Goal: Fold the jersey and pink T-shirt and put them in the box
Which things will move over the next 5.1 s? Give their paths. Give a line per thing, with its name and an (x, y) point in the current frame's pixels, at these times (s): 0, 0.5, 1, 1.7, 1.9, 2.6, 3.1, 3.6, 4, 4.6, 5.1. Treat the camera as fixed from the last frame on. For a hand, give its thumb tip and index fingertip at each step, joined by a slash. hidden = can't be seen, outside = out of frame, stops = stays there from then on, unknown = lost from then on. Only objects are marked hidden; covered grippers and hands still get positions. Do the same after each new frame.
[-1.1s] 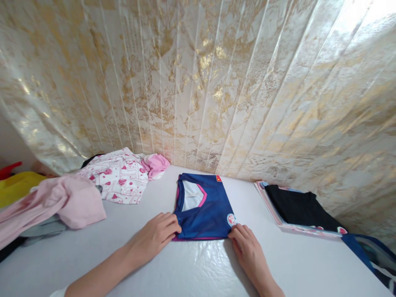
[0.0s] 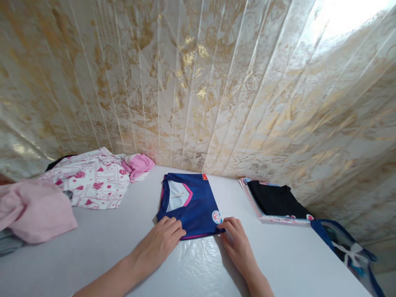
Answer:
navy blue jersey with pink V-neck: (192, 205) (192, 206) (191, 206) (189, 209) (188, 213) (187, 202) (187, 216) (186, 210) stops
left hand: (178, 237)/(184, 239) (177, 237)/(176, 247) (164, 242)/(169, 240) (160, 258)/(167, 253) (180, 274)/(186, 269) (158, 216)/(158, 220) (170, 249)/(180, 218) (163, 239)/(175, 223) (153, 234)/(157, 240) (155, 240)/(159, 238) (151, 238)/(155, 244)
right hand: (227, 234)/(218, 230) (226, 231)/(219, 236) (215, 238)/(201, 239) (212, 231)/(202, 236) (220, 224)/(212, 228) (219, 230)/(206, 225) (207, 237)/(202, 219) (217, 225)/(211, 222) (217, 240)/(208, 237) (218, 233)/(212, 235) (220, 232)/(213, 236)

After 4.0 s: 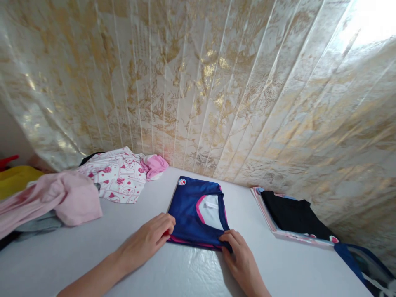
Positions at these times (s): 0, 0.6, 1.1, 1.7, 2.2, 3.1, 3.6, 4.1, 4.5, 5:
left hand: (167, 232)/(171, 238) (168, 238)/(173, 237) (165, 235)/(169, 242) (171, 237)/(173, 244) (172, 237)/(174, 244) (172, 272)/(184, 236) (171, 268)/(184, 236) (181, 269)/(191, 233) (179, 267)/(189, 233) (178, 271)/(189, 236)
right hand: (228, 248)/(219, 243) (230, 241)/(224, 242) (231, 240)/(225, 243) (235, 244)/(229, 246) (234, 247)/(226, 248) (204, 268)/(208, 236) (221, 252)/(222, 231) (241, 245)/(238, 231) (237, 247)/(236, 232) (209, 219)/(213, 206)

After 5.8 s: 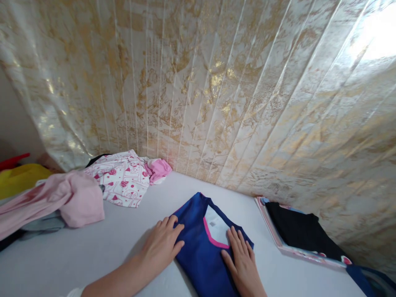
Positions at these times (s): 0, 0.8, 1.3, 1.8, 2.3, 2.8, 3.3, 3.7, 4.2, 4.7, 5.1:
navy blue jersey with pink V-neck: (208, 247) (208, 251) (207, 249) (200, 238) (199, 238) (202, 238) (204, 248) (207, 249) (211, 235) (225, 222) (225, 222)
left hand: (179, 236)/(184, 225) (192, 206)/(190, 203) (187, 203)/(185, 202) (180, 207)/(181, 211) (182, 214)/(184, 208) (176, 221)/(180, 210) (171, 245)/(177, 239) (166, 264)/(176, 249) (176, 259)/(188, 243) (191, 255)/(199, 229) (171, 236)/(182, 218)
right hand: (222, 254)/(227, 234) (215, 260)/(219, 239) (213, 247)/(210, 228) (190, 206)/(186, 207) (190, 205)/(187, 204) (190, 207)/(184, 207) (188, 205)/(184, 204) (190, 204)/(185, 203) (202, 211)/(194, 201) (211, 254)/(214, 231) (197, 245)/(203, 223)

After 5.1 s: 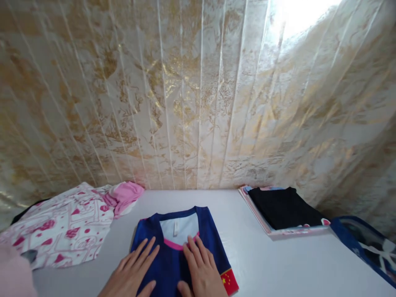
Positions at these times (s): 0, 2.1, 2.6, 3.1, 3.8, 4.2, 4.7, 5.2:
navy blue jersey with pink V-neck: (175, 254) (183, 251) (180, 254) (180, 254) (177, 259) (175, 262) (175, 262) (174, 265)
left hand: (149, 277)/(160, 248) (207, 208)/(210, 210) (183, 216)/(190, 208) (147, 248)/(147, 225) (137, 226)/(139, 222) (150, 238)/(152, 221) (148, 244)/(146, 225) (138, 263)/(134, 264)

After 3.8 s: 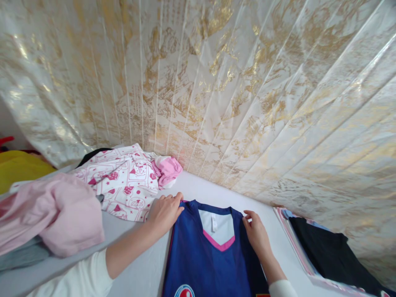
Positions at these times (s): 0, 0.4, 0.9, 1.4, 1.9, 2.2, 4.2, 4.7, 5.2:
navy blue jersey with pink V-neck: (215, 254) (215, 257) (215, 257) (214, 260) (244, 289) (375, 291) (344, 253) (350, 256) (369, 256)
left hand: (181, 205)/(182, 202) (195, 224)/(197, 208) (192, 229)/(190, 208) (185, 244)/(179, 242) (223, 278)/(218, 247) (351, 282)/(331, 234) unknown
right hand: (246, 217)/(244, 213) (224, 232)/(228, 216) (262, 241)/(255, 230) (246, 246)/(246, 244) (286, 295)/(265, 262) (393, 275)/(358, 248) (322, 240)/(316, 230) (316, 259)/(306, 240) (350, 252)/(334, 235)

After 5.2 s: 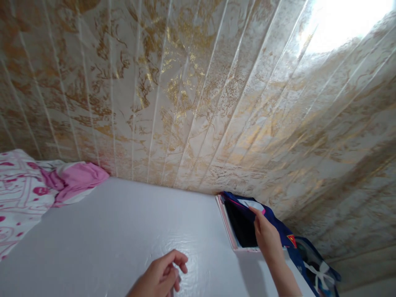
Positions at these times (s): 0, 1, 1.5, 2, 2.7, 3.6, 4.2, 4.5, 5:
navy blue jersey with pink V-neck: (267, 219) (206, 257) outside (108, 280) (105, 290) (109, 283) (117, 279) (116, 278) (110, 278)
left hand: (192, 264)/(193, 262) (180, 255)/(185, 233) (39, 287)/(68, 254) (25, 285)/(22, 296) outside (87, 215)/(91, 217) (76, 269)/(103, 241) outside/(102, 264) outside/(131, 270)
right hand: (257, 220)/(249, 209) (270, 284)/(267, 269) (167, 276)/(172, 275) (163, 284)/(167, 283) outside (176, 235)/(176, 228) outside/(176, 267) outside/(171, 288) outside/(152, 283)

